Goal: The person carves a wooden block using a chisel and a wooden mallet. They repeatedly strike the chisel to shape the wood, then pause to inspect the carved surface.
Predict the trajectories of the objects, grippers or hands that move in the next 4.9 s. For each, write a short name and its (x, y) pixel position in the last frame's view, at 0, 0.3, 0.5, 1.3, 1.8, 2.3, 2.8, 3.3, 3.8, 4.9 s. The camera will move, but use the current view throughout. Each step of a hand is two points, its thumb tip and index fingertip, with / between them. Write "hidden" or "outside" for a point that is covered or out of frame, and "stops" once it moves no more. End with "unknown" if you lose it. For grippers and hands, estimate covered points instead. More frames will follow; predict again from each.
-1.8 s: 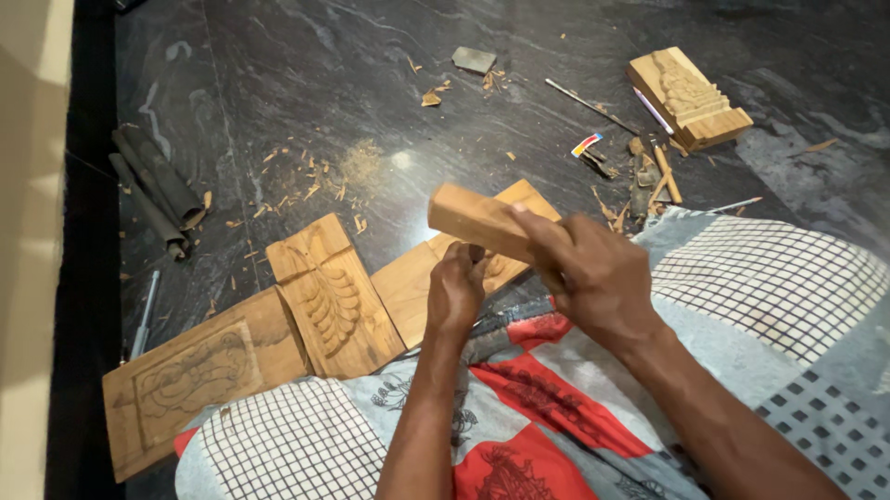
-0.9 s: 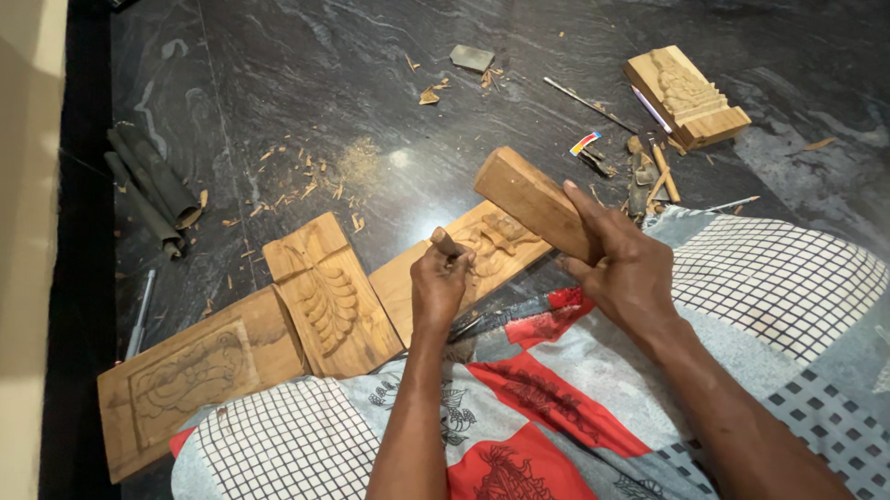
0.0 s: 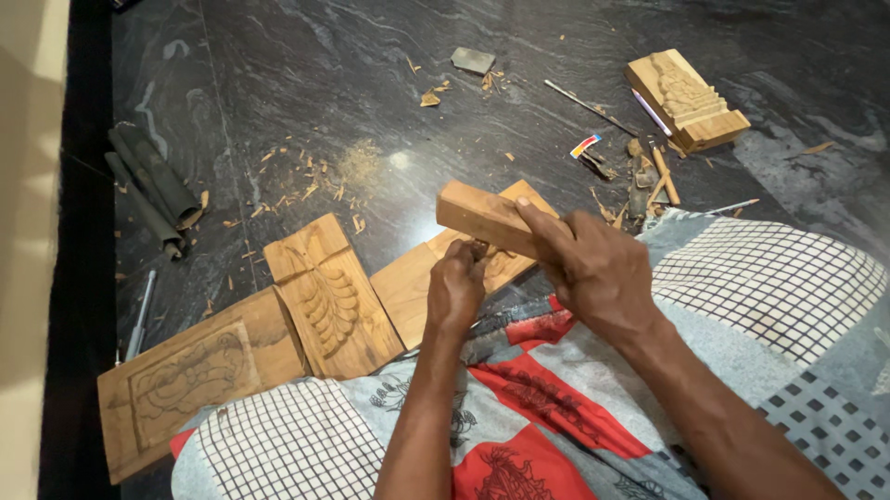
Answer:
wooden block mallet: (508, 222) (533, 205) (547, 199) (504, 159) (431, 207) (428, 209) (449, 172) (423, 171) (421, 175) (428, 189)
wooden-handled chisel: (477, 251) (444, 246) (431, 249) (440, 247) (440, 248) (442, 249) (434, 248) (440, 248) (439, 248) (421, 251)
left hand: (486, 258)/(480, 249) (464, 252)/(463, 251) (457, 250)/(459, 252) (466, 252)/(466, 254) (466, 255)/(468, 253) (466, 256)/(469, 254) (461, 254)/(464, 249) (464, 254)/(463, 255) (464, 257)/(464, 257) (454, 254)/(455, 250)
right hand: (545, 261)/(522, 207) (552, 261)/(559, 185) (565, 263)/(577, 180) (526, 224)/(529, 131) (460, 204)/(410, 178) (453, 202)/(409, 179) (488, 212)/(454, 144) (472, 212)/(430, 144) (472, 212)/(428, 145) (470, 228)/(431, 163)

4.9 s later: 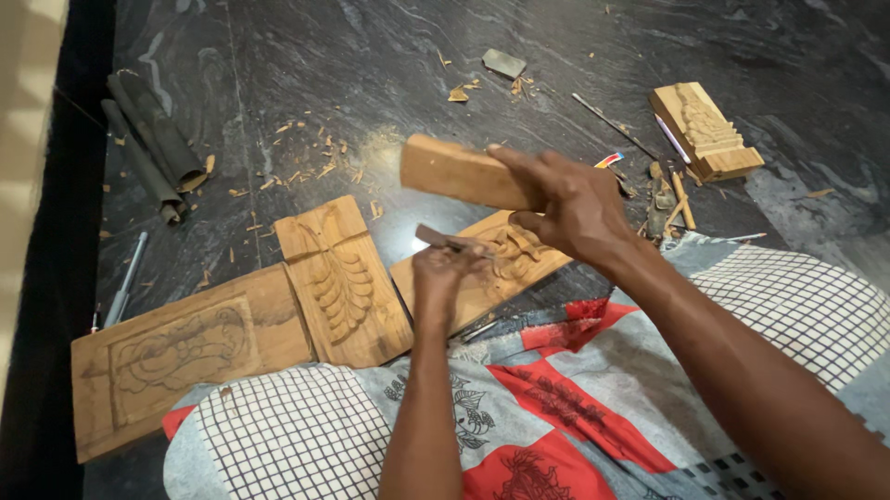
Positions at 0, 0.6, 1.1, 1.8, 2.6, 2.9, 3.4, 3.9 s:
wooden block mallet: (480, 178) (485, 154) (457, 205) (505, 172) (461, 225) (450, 231) (468, 235) (487, 190)
wooden-handled chisel: (444, 242) (463, 245) (467, 247) (463, 250) (467, 261) (469, 263) (473, 269) (464, 269)
left hand: (478, 249)/(477, 245) (488, 255)/(488, 253) (488, 256)/(487, 253) (486, 259)/(488, 259) (488, 262)/(486, 261) stops
right hand: (512, 223)/(491, 152) (522, 210)/(505, 128) (500, 214)/(457, 175) (538, 223)/(524, 147) (504, 232)/(460, 196) (502, 229)/(452, 203) (518, 240)/(479, 204) (528, 234)/(512, 159)

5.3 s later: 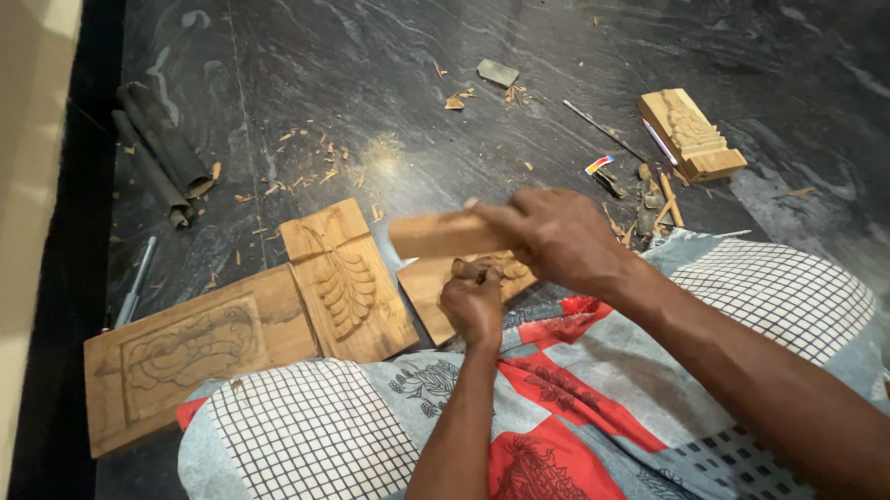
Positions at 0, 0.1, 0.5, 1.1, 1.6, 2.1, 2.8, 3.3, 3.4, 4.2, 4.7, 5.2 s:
wooden block mallet: (463, 233) (490, 198) (585, 203) (575, 205) (605, 179) (606, 183) (584, 182) (574, 189) (570, 197) (574, 189) (585, 153) (553, 125)
wooden-handled chisel: (471, 272) (457, 269) (444, 259) (429, 249) (467, 238) (462, 205) (479, 217) (459, 215) (451, 217) (476, 219) (487, 219) (488, 220)
wooden plank with carved figure: (489, 268) (489, 268) (497, 259) (494, 260) (504, 245) stops
left hand: (491, 269)/(489, 267) (485, 263)/(482, 263) (470, 251)/(469, 251) (457, 248)/(455, 242) (485, 252)/(487, 251) (467, 216)/(471, 209) (490, 234)/(494, 236) (473, 233)/(477, 233) (467, 234)/(470, 235) (490, 242)/(491, 240) (495, 240)/(500, 238) (496, 240)/(501, 242)
right hand: (511, 245)/(474, 206) (524, 240)/(515, 177) (581, 249)/(590, 235) (573, 251)/(589, 233) (599, 226)/(604, 208) (596, 223)/(598, 210) (583, 225)/(585, 211) (574, 234)/(587, 215) (571, 240)/(589, 220) (576, 235)/(589, 215) (582, 204)/(597, 171) (562, 174)/(576, 118)

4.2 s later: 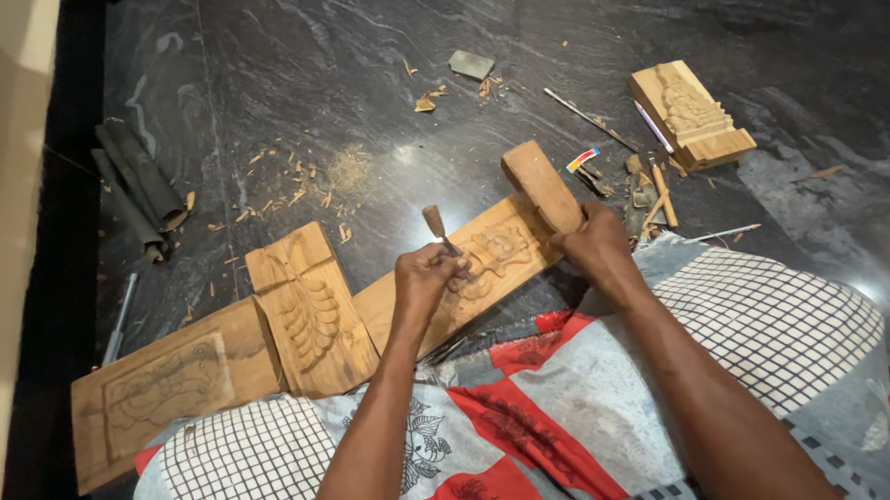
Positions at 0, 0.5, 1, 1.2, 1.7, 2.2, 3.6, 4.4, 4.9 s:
wooden block mallet: (548, 192) (546, 156) (497, 136) (495, 140) (492, 153) (510, 141) (501, 158) (503, 147) (498, 157)
wooden-handled chisel: (444, 237) (456, 236) (458, 236) (462, 235) stops
right hand: (553, 244)/(570, 218) (547, 216)/(564, 174) (515, 189)/(522, 124) (522, 188)/(519, 126) (528, 187)/(508, 135) (539, 184)/(533, 124) (538, 198)/(519, 146) (536, 188)/(521, 132) (535, 190)/(511, 141)

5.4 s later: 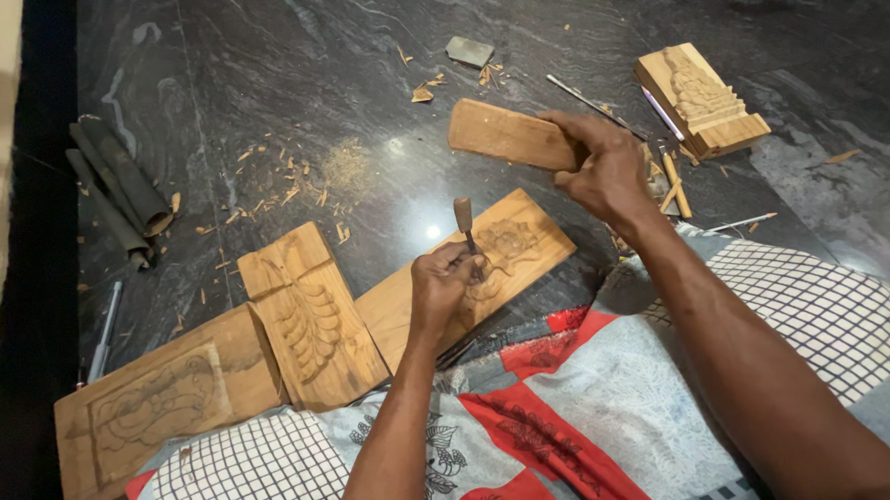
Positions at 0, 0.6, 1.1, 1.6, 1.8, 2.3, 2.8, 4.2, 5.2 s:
wooden block mallet: (519, 137) (502, 163) (505, 165) (512, 145) (501, 149) (499, 152) (496, 168) (493, 168) (567, 193)
wooden-handled chisel: (469, 235) (473, 234) (475, 235) (458, 235) (460, 236) (461, 233) (467, 233) (467, 235) (377, 258)
left hand: (478, 258)/(482, 259) (482, 258)/(488, 254) (480, 260)/(487, 262) (465, 256)/(472, 251) (470, 254)/(476, 256) (471, 255)/(476, 254) (474, 257)/(481, 261) (473, 255)/(481, 254) (397, 272)/(401, 267)
right hand: (557, 179)/(542, 115) (545, 193)/(518, 145) (549, 191)/(522, 140) (553, 181)/(535, 120) (545, 184)/(525, 126) (540, 190)/(520, 130) (539, 182)/(515, 134) (538, 182)/(510, 144) (536, 242)/(535, 167)

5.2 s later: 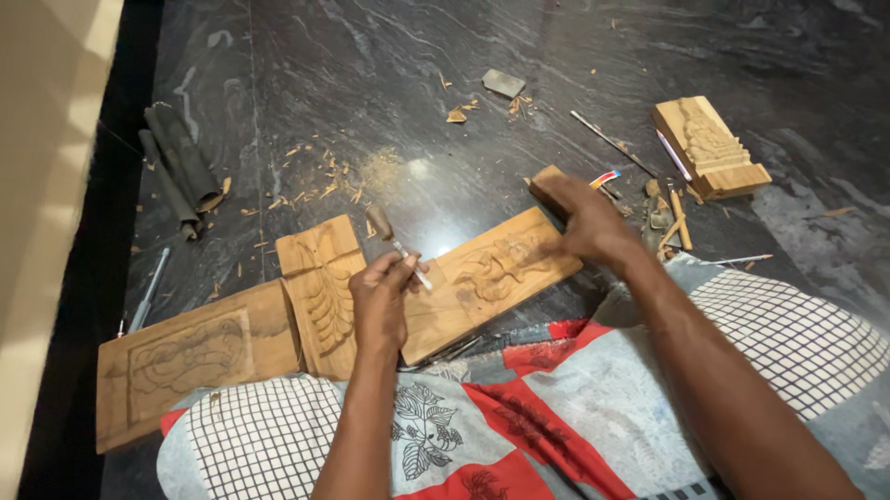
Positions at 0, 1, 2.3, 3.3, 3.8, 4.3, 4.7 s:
wooden block mallet: (573, 208) (589, 217) stops
wooden-handled chisel: (396, 246) (376, 333) (411, 252) (412, 246) (466, 264) (471, 278) (430, 289)
wooden plank with carved figure: (480, 283) (486, 250) (529, 249) (545, 280) (473, 348) (459, 359) (465, 362)
left hand: (413, 260)/(416, 257) (403, 320)/(406, 318) (427, 254)/(447, 216) (431, 246)/(456, 222) (470, 270)/(457, 285) (465, 292)/(468, 287) (430, 288)/(418, 310)
right hand: (541, 249)/(546, 181) (540, 295)/(530, 186) (627, 359)/(660, 264) (622, 365)/(640, 285) (476, 435)/(462, 428) (474, 297)/(449, 271) (507, 283)/(508, 272)

